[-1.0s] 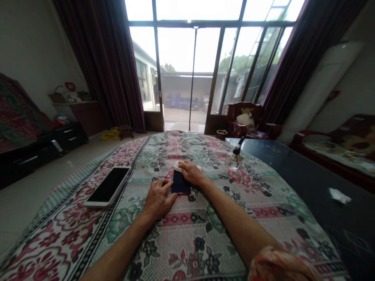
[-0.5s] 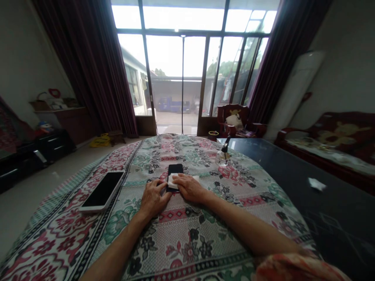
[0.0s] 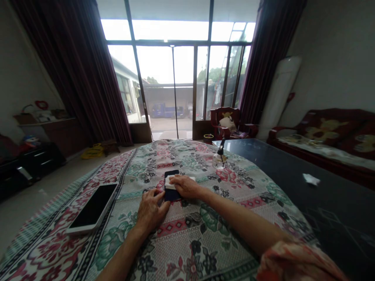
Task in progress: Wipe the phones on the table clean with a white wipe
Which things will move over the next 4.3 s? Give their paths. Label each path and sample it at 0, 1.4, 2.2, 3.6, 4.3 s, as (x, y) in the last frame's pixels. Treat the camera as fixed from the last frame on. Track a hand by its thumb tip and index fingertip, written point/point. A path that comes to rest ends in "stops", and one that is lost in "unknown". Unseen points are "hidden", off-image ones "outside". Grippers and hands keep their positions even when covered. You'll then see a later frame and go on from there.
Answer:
white wipe: (172, 182) (174, 190) (172, 185) (167, 187) (170, 172)
right hand: (176, 185)/(169, 186) (178, 195)/(170, 196) (176, 189)/(169, 189) (172, 191)/(166, 190) (171, 176)/(166, 175)

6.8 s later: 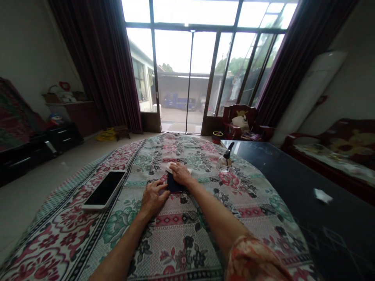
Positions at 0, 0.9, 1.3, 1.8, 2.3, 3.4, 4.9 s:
white wipe: (172, 168) (171, 188) (171, 181) (172, 167) (173, 169) (173, 181) (172, 189)
right hand: (173, 170)/(167, 170) (174, 194)/(167, 191) (175, 184)/(168, 186) (175, 169)/(170, 170) (177, 171)/(171, 171) (178, 184)/(170, 185) (177, 196)/(169, 193)

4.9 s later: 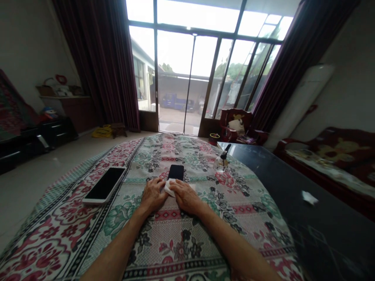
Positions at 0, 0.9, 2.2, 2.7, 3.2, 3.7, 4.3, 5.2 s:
white wipe: (171, 187) (180, 179) (182, 176) (171, 182) (182, 175) (168, 184) (187, 173) (187, 174)
left hand: (168, 190)/(167, 184) (180, 191)/(168, 179) (166, 194)/(165, 181) stops
right hand: (175, 193)/(168, 190) (184, 183)/(177, 181) (184, 180)/(179, 176) (172, 190)/(167, 184) (185, 179)/(180, 174) (170, 191)/(165, 184) (189, 179)/(185, 172) (190, 178)/(185, 174)

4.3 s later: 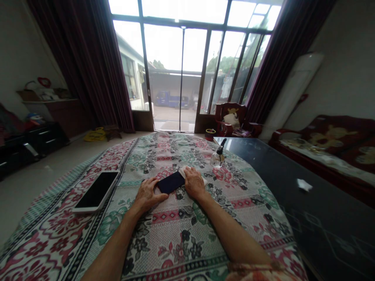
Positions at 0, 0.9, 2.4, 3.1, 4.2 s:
white wipe: (183, 172) (184, 172) (165, 185) (172, 180) (187, 175)
right hand: (186, 177)/(182, 171) (187, 176)/(182, 172) (167, 191)/(160, 186) (174, 186)/(167, 181) (190, 178)/(187, 177)

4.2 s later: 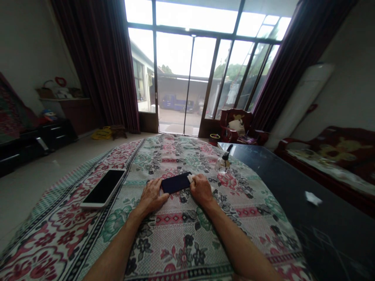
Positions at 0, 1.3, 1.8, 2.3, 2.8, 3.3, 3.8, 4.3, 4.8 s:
white wipe: (191, 179) (188, 175) (188, 174) (172, 180) (178, 178) (176, 181) (187, 175) (172, 182) (172, 184)
right hand: (195, 182)/(191, 180) (192, 177)/(187, 175) (192, 178)/(187, 177) (173, 184)/(168, 182) (181, 181)/(178, 183) (177, 184)/(172, 185) (189, 178)/(187, 180) (170, 185)/(164, 183) (171, 186)/(163, 187)

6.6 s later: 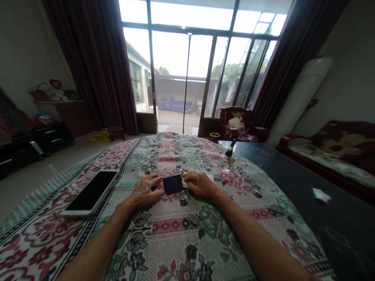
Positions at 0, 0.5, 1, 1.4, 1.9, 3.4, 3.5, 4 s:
white wipe: (190, 181) (180, 184) (187, 179) (180, 184) (196, 176) (188, 186) (186, 187) (188, 183)
right hand: (189, 183)/(183, 185) (173, 189)/(165, 192) (184, 180)/(178, 182) (173, 191)/(168, 190) (194, 176)/(189, 178) (185, 195)/(174, 191) (179, 197)/(169, 194) (187, 189)/(179, 194)

